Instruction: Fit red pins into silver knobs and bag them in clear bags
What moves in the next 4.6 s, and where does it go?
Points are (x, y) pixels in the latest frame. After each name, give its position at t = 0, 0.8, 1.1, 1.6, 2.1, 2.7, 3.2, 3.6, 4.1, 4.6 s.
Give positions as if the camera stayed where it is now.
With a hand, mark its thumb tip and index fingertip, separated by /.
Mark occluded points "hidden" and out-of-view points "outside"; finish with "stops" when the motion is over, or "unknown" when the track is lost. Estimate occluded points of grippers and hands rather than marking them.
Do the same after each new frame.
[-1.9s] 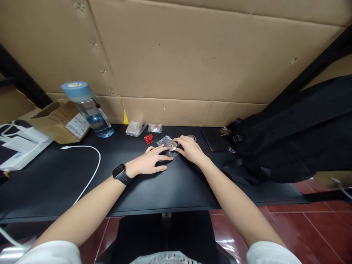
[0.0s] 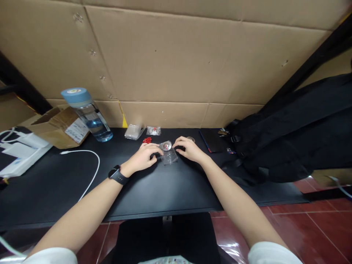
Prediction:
clear plastic bag: (168, 154) (168, 154) (167, 153) (167, 153) (166, 148) (166, 147) (167, 149) stops
left hand: (154, 157)/(163, 156) (160, 158)/(164, 157) (159, 158)/(163, 157) (161, 163)/(163, 156) (164, 162)/(163, 157) (159, 151)/(159, 155) (159, 150)/(158, 157) (159, 152)/(158, 157) (159, 152)/(164, 148) (160, 152)/(166, 148)
right hand: (177, 149)/(172, 149) (174, 152)/(173, 152) (175, 151)/(173, 153) (175, 153)/(173, 152) (173, 150)/(173, 151) (173, 149)/(174, 151) (174, 149)/(174, 153) (173, 151)/(176, 152) (172, 151)/(166, 149) (171, 154)/(167, 149)

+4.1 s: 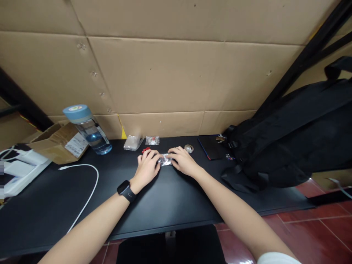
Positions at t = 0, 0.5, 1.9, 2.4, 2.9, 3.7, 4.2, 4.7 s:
left hand: (159, 163)/(163, 158) (159, 162)/(165, 158) (157, 159)/(157, 151) (157, 159)/(155, 150) (157, 158)/(154, 149) (157, 160)/(154, 151) (158, 161)/(157, 155) (159, 164)/(158, 156)
right hand: (171, 161)/(166, 159) (171, 164)/(166, 159) (171, 160)/(169, 153) (172, 159)/(171, 151) (173, 160)/(172, 151) (174, 161)/(172, 154) (174, 162)/(173, 157) (173, 162)/(172, 159)

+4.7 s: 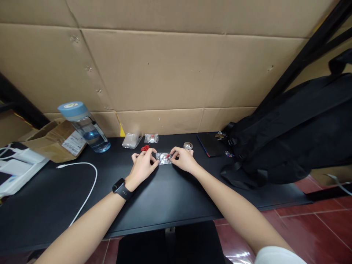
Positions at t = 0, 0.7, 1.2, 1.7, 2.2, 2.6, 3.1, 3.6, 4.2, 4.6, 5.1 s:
clear plastic bag: (163, 158) (165, 158) (164, 158) (165, 158) (164, 158) (164, 158) (164, 159) (163, 158) (162, 142) (161, 140) (164, 139)
silver knob set with red pins: (164, 158) (166, 159) (166, 160) (166, 159) (166, 158) (166, 159) (165, 160) (163, 158) (164, 142) (163, 140) (165, 139)
left hand: (157, 161)/(157, 154) (160, 164)/(164, 157) (160, 163)/(166, 157) (161, 163)/(166, 157) (160, 164)/(166, 157) (160, 164)/(166, 157) (160, 165)/(166, 155) (159, 166)/(163, 151) (158, 167)/(163, 162) (153, 162)/(157, 159) (145, 158)/(147, 156)
right hand: (172, 160)/(171, 157) (171, 157)/(170, 159) (171, 155)/(171, 156) (170, 154)/(171, 157) (174, 153)/(173, 154) (170, 155)/(170, 157) (169, 158)/(167, 157) (166, 162)/(163, 159) (166, 144)/(165, 143) (168, 142)/(165, 139) (186, 150)/(184, 144)

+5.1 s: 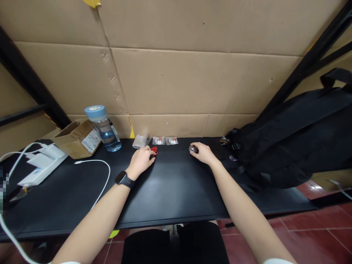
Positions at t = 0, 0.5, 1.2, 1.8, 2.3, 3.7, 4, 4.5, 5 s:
round silver knob: (193, 149) (193, 149) (191, 146) (170, 155) (169, 157) (173, 167) stops
small red pin: hidden (155, 155) (162, 157) (167, 156) (168, 157) (172, 165) stops
left hand: (154, 158)/(155, 156) (154, 158)/(155, 157) (161, 157)/(161, 160) (168, 157)/(169, 158) (167, 158)/(169, 159) (172, 168)/(173, 164) (171, 166)/(172, 163) (153, 157)/(153, 157) (153, 156)/(153, 154)
right hand: (192, 153)/(190, 147) (192, 152)/(191, 146) (189, 150)/(188, 144) (170, 164)/(170, 153) (168, 165)/(172, 155) (174, 162)/(173, 164) (173, 163)/(174, 166) (192, 152)/(191, 146) (192, 151)/(192, 148)

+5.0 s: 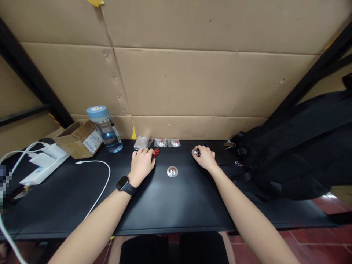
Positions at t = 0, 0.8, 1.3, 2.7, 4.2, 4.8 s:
round silver knob: (195, 153) (196, 152) (195, 153) (172, 158) (174, 160) (173, 165)
small red pin: hidden hidden (160, 160) (170, 159) (175, 160) (175, 163)
left hand: (154, 158)/(154, 157) (156, 158)/(156, 157) (157, 160)/(157, 162) (168, 161)/(170, 162) (172, 160)/(171, 159) (173, 167)/(173, 161)
right hand: (195, 154)/(195, 151) (196, 154)/(194, 151) (196, 154)/(195, 149) (173, 167)/(174, 157) (175, 160)/(175, 164) (176, 160)/(176, 163)

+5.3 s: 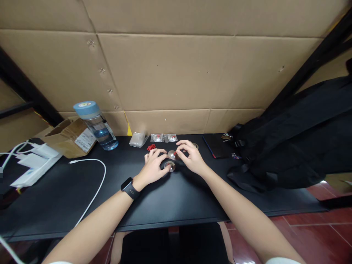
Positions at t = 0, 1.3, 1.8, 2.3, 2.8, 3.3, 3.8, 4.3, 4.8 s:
round silver knob: (170, 166) (167, 165) (166, 166) (164, 163) (165, 160) stops
round silver knob: (172, 155) (180, 162) (180, 163) (180, 162) (179, 162) (173, 156) (169, 155) (168, 158) (168, 158)
small red pin: (169, 166) (166, 163) (165, 163) (163, 161) hidden hidden hidden hidden hidden
small red pin: (174, 154) (181, 162) (181, 161) (182, 159) (181, 159) (176, 154) (174, 154) (171, 156) (171, 158)
left hand: (170, 165)/(171, 160) (166, 161)/(166, 163) (164, 163)/(164, 164) (162, 160)/(163, 160) (161, 158)/(163, 159) (163, 156)/(164, 157) (165, 155)/(166, 158) (165, 156)/(165, 158) (165, 158)/(165, 160)
right hand: (177, 152)/(177, 154) (195, 149)/(193, 142) (181, 160)/(180, 156) (183, 161)/(183, 162) (182, 160)/(181, 162) (177, 157)/(176, 159) (173, 155)/(173, 157) (170, 158)/(170, 153) (167, 167)/(166, 154)

